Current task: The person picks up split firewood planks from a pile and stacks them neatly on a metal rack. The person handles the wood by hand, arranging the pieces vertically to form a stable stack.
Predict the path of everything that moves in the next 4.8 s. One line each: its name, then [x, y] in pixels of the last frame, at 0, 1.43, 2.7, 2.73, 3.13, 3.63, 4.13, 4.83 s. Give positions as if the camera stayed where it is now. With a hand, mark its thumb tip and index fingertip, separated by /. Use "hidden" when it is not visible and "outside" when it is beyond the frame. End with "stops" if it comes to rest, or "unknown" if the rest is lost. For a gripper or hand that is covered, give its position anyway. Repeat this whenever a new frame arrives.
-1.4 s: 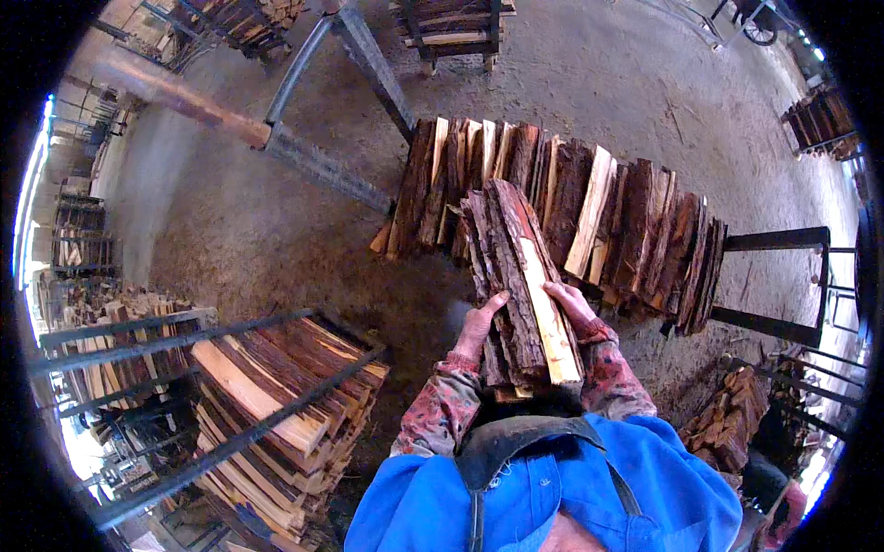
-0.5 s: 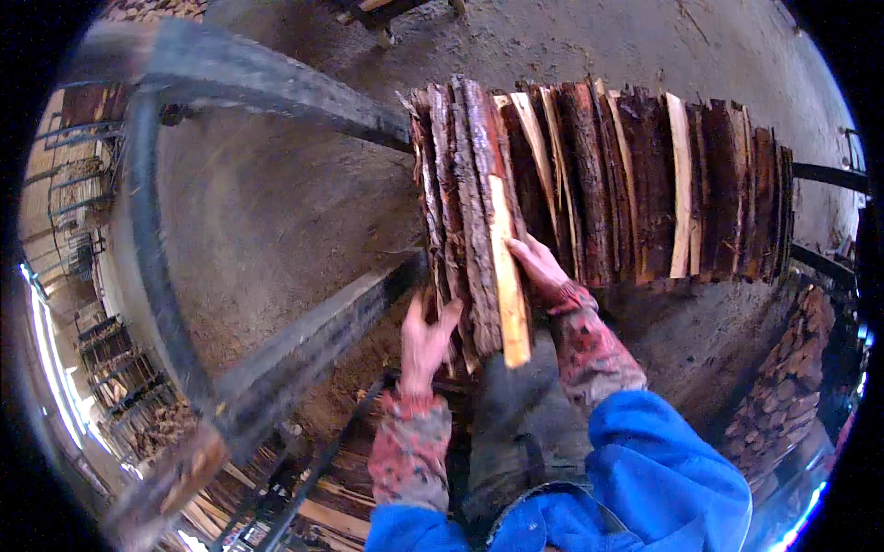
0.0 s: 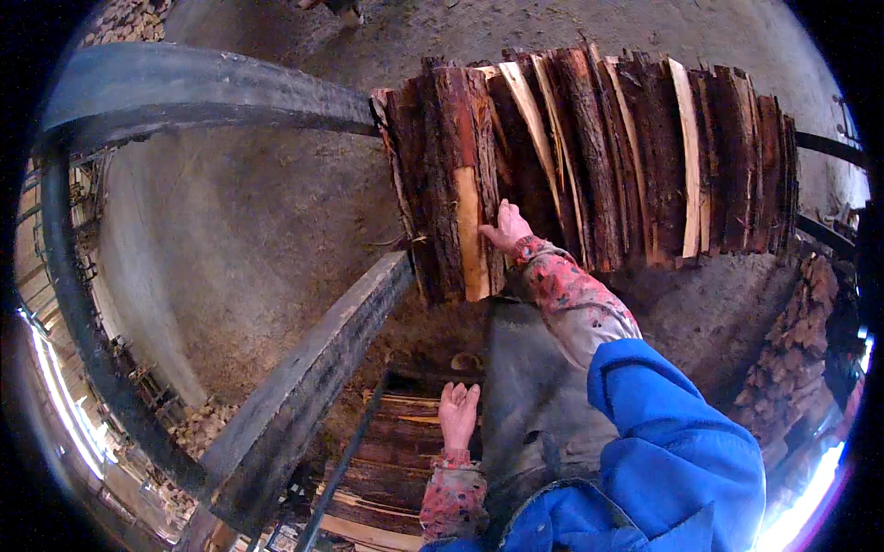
bundle of bark-covered planks: [445, 182] [770, 338] [770, 338] [770, 338] hidden hidden hidden hidden
left hand: [475, 389]/[451, 382] [531, 368]/[511, 360] [703, 366]/[700, 365] [706, 365]/[704, 364] [726, 374]/[726, 370] [700, 416]/[699, 413] [696, 409]/[697, 405] [675, 467]/[675, 462]
right hand: [480, 229]/[505, 199] [654, 398]/[651, 394] [621, 428]/[615, 428] [621, 428]/[615, 428] [621, 432]/[616, 429] [613, 453]/[606, 450] [639, 456]/[635, 455] [641, 487]/[636, 485]

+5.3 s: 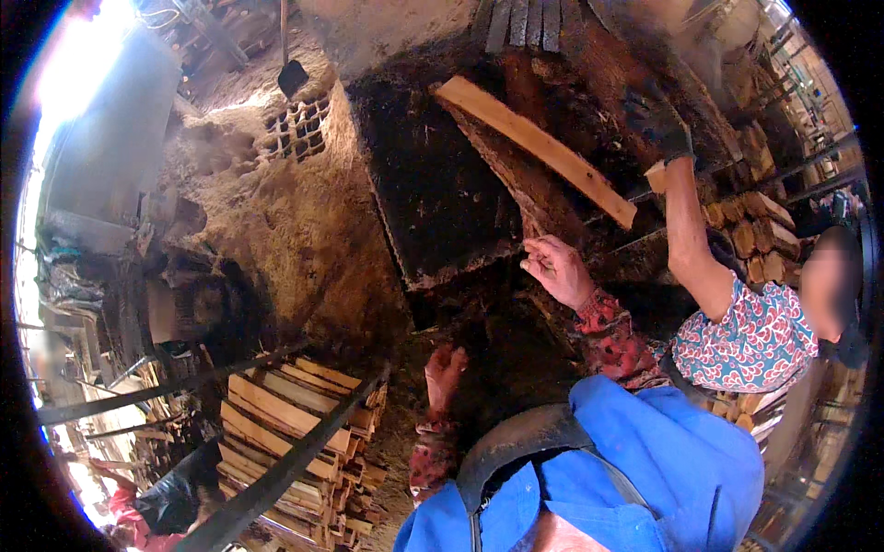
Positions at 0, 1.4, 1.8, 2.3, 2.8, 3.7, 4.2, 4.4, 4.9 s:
pale flat plank: [539, 146] [532, 145] [532, 156] [520, 193] [511, 214] [513, 201] [479, 212] [465, 223] [452, 234]
rough dark bark slab: [514, 174] [514, 174] [514, 174] [514, 174] [462, 190] [457, 199] [434, 207] [422, 217] [411, 227]
narrow dark bark strip: hidden [528, 102] [528, 102] [528, 102] [506, 147] [493, 183] [462, 199] [447, 213] [434, 221]
reddish-brown bark slab: [525, 94] [525, 94] [525, 94] [525, 94] [525, 94] [525, 94] [525, 94] [525, 94] [507, 178]
pale thin board: hidden hidden hidden hidden [669, 149] [669, 149] [636, 184] hidden hidden
left hand: [461, 353]/[456, 349] [461, 313]/[460, 311] [493, 280]/[489, 272] [513, 247]/[511, 250] [515, 243]/[502, 240] [512, 235]/[495, 226] [479, 256]/[463, 242] [457, 274]/[444, 260] [442, 284]/[429, 269]
right hand: [526, 264]/[528, 245] [536, 219]/[559, 169] [543, 240]/[561, 184] [539, 302]/[556, 245] [551, 238]/[562, 218] [557, 233]/[569, 221] [625, 205]/[633, 202] [607, 187]/[609, 200] [528, 259]/[536, 255]

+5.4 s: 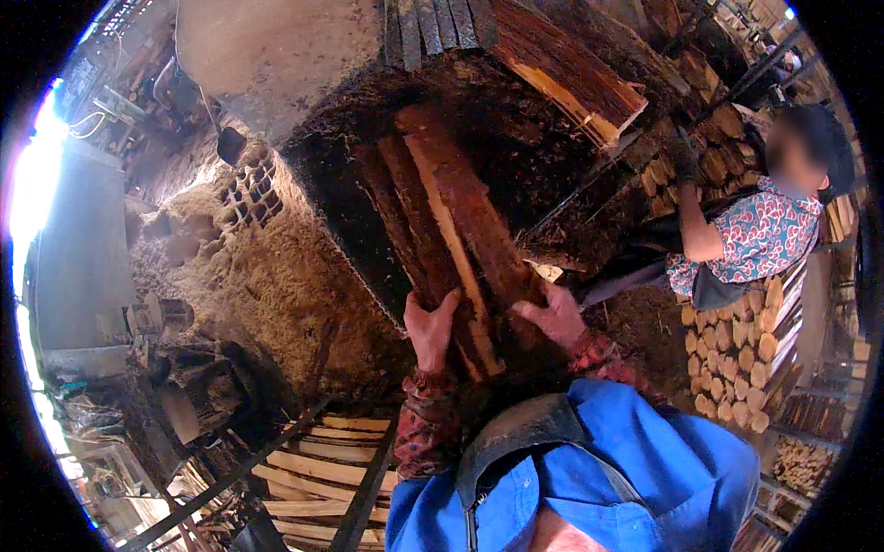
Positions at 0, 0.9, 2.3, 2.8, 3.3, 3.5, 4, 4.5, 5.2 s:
pale flat plank: [453, 248] [470, 175] [444, 135] [444, 139] hidden hidden hidden hidden hidden
rough dark bark slab: [412, 251] [441, 206] [422, 181] [423, 189] [414, 226] [413, 227] [400, 247] [399, 221] [410, 227]
reddish-brown bark slab: [472, 218] [516, 123] [487, 80] [499, 104] [446, 204] hidden hidden hidden hidden
orange bark-edged plank: hidden hidden [476, 132] [483, 137] [451, 198] [449, 218] [431, 249] [434, 224] [444, 231]
left hand: [450, 292]/[434, 284] [482, 211]/[469, 210] [463, 192]/[447, 189] [465, 203]/[449, 200] [445, 238]/[440, 231] [441, 246]/[440, 247] [449, 272]/[439, 267] [455, 247]/[439, 250] [459, 240]/[443, 242]
right hand: [517, 306]/[518, 280] [512, 287]/[517, 252] [520, 208]/[530, 181] [536, 239]/[549, 205] [509, 304]/[523, 258] [502, 327]/[518, 279] [482, 361]/[493, 315] [489, 339]/[498, 291] [526, 257]/[536, 225]

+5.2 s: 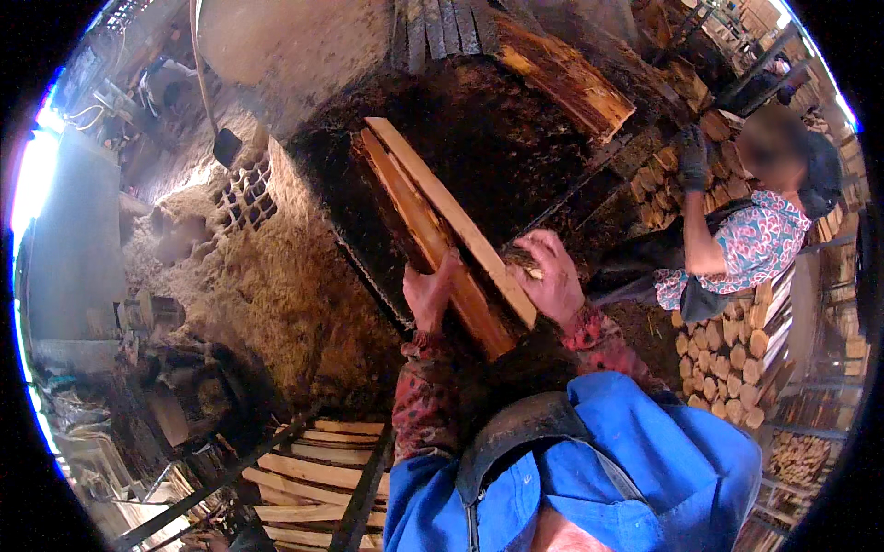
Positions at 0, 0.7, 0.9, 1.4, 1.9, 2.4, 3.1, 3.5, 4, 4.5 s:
rough dark bark slab: [405, 241] [395, 258] [387, 242] [396, 215] [401, 208] [404, 204] [416, 192] hidden hidden hidden
orange bark-edged plank: [437, 246] [423, 262] [419, 250] [424, 219] [434, 211] [437, 207] [445, 197] [455, 204] [450, 205] [435, 219]
pale smooth plank: [453, 218] [431, 223] [429, 212] [438, 184] [443, 172] [448, 170] [458, 159] [486, 180] [481, 182] [435, 171]
thin plank with bark back: hidden hidden hidden hidden hidden hidden hidden [469, 130] [451, 131] [474, 192]
left hand: [450, 254]/[436, 255] [437, 275]/[425, 269] [433, 261]/[421, 261] [436, 234]/[431, 235] [444, 229]/[435, 234] [454, 218]/[440, 229] [461, 205]/[447, 217] [466, 203]/[448, 219] [462, 208]/[450, 219] [440, 229]/[436, 231]
right hand: [512, 272]/[521, 242] [483, 309]/[485, 284] [477, 302]/[479, 278] [487, 272]/[486, 247] [496, 265]/[493, 241] [507, 259]/[502, 234] [516, 238]/[515, 216] [536, 206]/[537, 178] [558, 168]/[554, 151] [521, 236]/[524, 234]

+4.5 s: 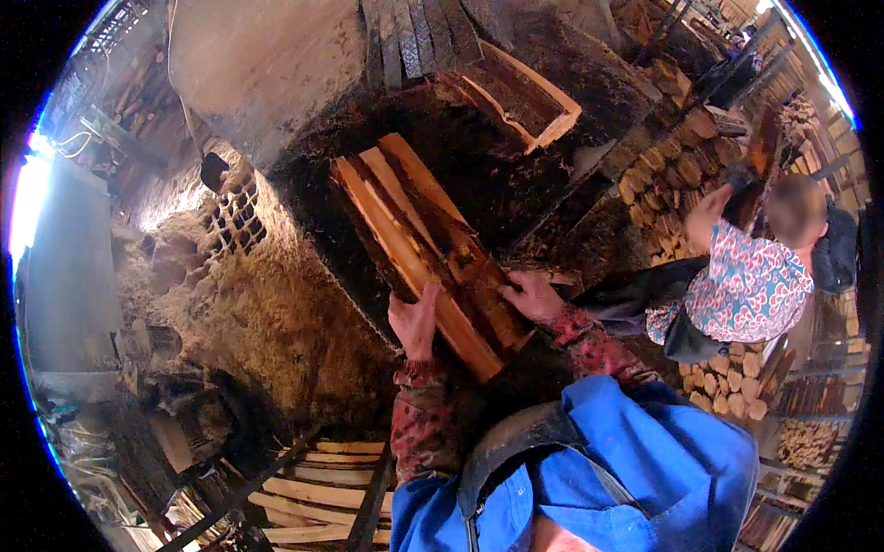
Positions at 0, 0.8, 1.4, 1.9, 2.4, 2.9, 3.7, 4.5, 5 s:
orange bark-edged plank: [417, 270] [411, 271] [420, 268] [431, 289] [426, 277] [434, 296] [413, 278] [401, 261] [397, 259]
thin plank with bark back: [456, 237] [452, 242] [441, 237] [443, 203] [443, 195] [456, 210] [451, 219] hidden hidden
wide rough bark slab: [514, 97] [519, 110] [458, 206] [424, 237] [419, 213] [442, 244] [432, 253] hidden hidden
dark brown bark slab: hidden hidden hidden [506, 196] [506, 196] [506, 196] [492, 195] [427, 226] [425, 229]
right hand: [503, 283]/[507, 278] [547, 149]/[569, 125] [547, 281]/[548, 277] [528, 302]/[525, 292] [514, 303]/[508, 298] [527, 332]/[528, 328] [546, 277]/[562, 231] [486, 269]/[494, 241] [518, 73]/[538, 60]

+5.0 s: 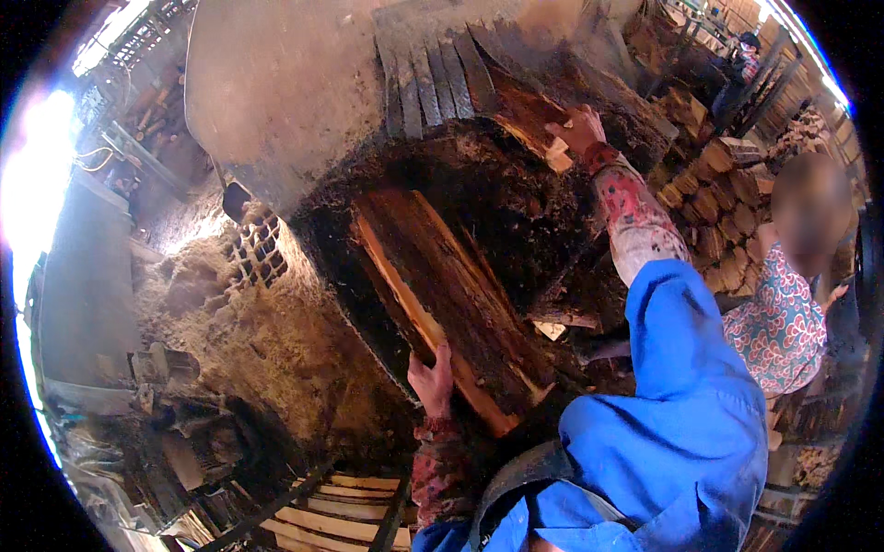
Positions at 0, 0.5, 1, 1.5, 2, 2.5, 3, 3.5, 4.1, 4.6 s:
orange bark-edged plank: [425, 324] [429, 325] [433, 323] [449, 327] [454, 307] [461, 314] [467, 330] [462, 290] [456, 301] [461, 298]
shaggy reddish bark slab: [525, 113] [538, 121] [536, 212] [485, 291] [475, 267] [490, 276] [494, 293] [491, 257] [480, 266] [484, 272]
long narrow pale plank: hidden hidden [520, 195] [520, 195] [520, 195] [515, 185] [514, 252] [512, 243] [502, 249] hidden
broad pale plank: hidden hidden hidden hidden hidden [598, 151] [598, 151] [608, 155] [585, 231] [498, 244]
left hand: [439, 344]/[432, 347] [439, 346]/[434, 342] [444, 341]/[438, 336] [457, 339]/[452, 334] [459, 316]/[450, 317] [467, 327]/[458, 329] [474, 346]/[464, 342] [471, 305]/[458, 309] [461, 314]/[453, 319] [469, 308]/[460, 310]
right hand: [545, 128]/[565, 111] [559, 138]/[577, 115] [572, 285]/[572, 264] [570, 364]/[562, 333] [572, 311]/[576, 295] [583, 257]/[587, 217] [578, 355]/[581, 320] [638, 198]/[640, 188] [611, 281]/[615, 274] [536, 292]/[540, 257]

